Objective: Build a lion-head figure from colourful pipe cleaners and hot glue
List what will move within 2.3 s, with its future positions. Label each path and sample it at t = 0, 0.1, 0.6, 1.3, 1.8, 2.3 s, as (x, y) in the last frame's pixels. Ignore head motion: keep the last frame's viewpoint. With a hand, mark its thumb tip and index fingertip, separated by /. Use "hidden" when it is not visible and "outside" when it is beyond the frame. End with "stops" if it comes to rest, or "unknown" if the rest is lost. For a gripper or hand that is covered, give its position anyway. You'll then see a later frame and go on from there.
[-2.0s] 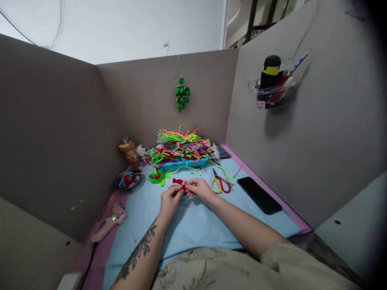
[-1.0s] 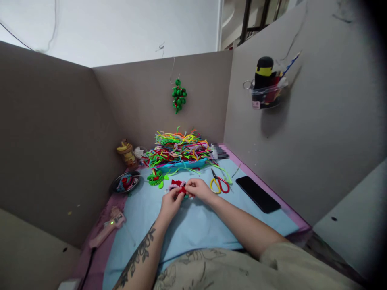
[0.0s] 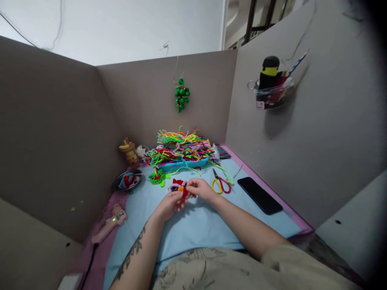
left hand: (185, 192)/(189, 197) (184, 192)/(188, 199) (186, 191)/(186, 197) (183, 189)/(187, 194) (187, 194)/(187, 192) (186, 194)/(185, 190)

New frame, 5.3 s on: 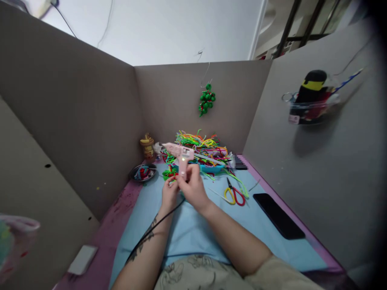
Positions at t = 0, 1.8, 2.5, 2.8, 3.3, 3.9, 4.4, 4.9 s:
pink hot glue gun: (182, 155) hidden (201, 182) (209, 180) stops
small red pipe-cleaner piece: hidden (181, 178) (181, 178) (191, 184) (194, 188) stops

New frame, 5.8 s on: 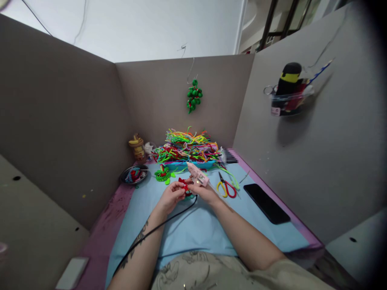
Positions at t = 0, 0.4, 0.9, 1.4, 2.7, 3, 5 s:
pink hot glue gun: (198, 176) (200, 175) (195, 182) (190, 185) (189, 186) (189, 186) (125, 204)
small red pipe-cleaner piece: (184, 186) (183, 183) (171, 179) (173, 179) (173, 180) (173, 179) (170, 176)
left hand: (186, 190)/(184, 187) (182, 185)/(179, 182) (173, 180)/(169, 181) (175, 181)/(170, 182) (176, 182)/(172, 183) (176, 182)/(172, 183) (173, 180)/(171, 180)
right hand: (189, 186)/(188, 175) (191, 183)/(189, 179) (186, 186)/(184, 176) (185, 191)/(182, 179) (184, 192)/(181, 180) (185, 191)/(181, 181) (125, 202)/(127, 197)

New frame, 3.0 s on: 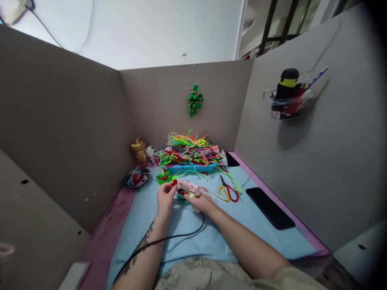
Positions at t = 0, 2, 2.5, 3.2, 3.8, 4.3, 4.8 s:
pink hot glue gun: (191, 189) (127, 207) (130, 205) stops
small red pipe-cleaner piece: (175, 183) (171, 180) (176, 182) (183, 183) stops
left hand: (178, 185)/(173, 187) (175, 183)/(172, 184) (177, 184)/(174, 184) (184, 187)/(183, 188) (183, 187)/(181, 188) (179, 186)/(176, 185) (181, 187)/(178, 183)
right hand: (186, 195)/(182, 184) (127, 206)/(129, 201) (179, 188)/(180, 184) (186, 184)/(185, 187) (185, 185)/(185, 188) (185, 186)/(185, 190) (188, 185)/(185, 187)

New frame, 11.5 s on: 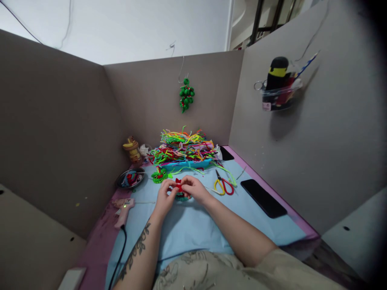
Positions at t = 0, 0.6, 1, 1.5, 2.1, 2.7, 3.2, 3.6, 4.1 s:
left hand: (177, 188)/(178, 187) (177, 187)/(178, 187) (177, 187)/(174, 179) (177, 188)/(178, 187) (177, 187)/(170, 174) (177, 187)/(177, 181) (177, 187)/(178, 184) stops

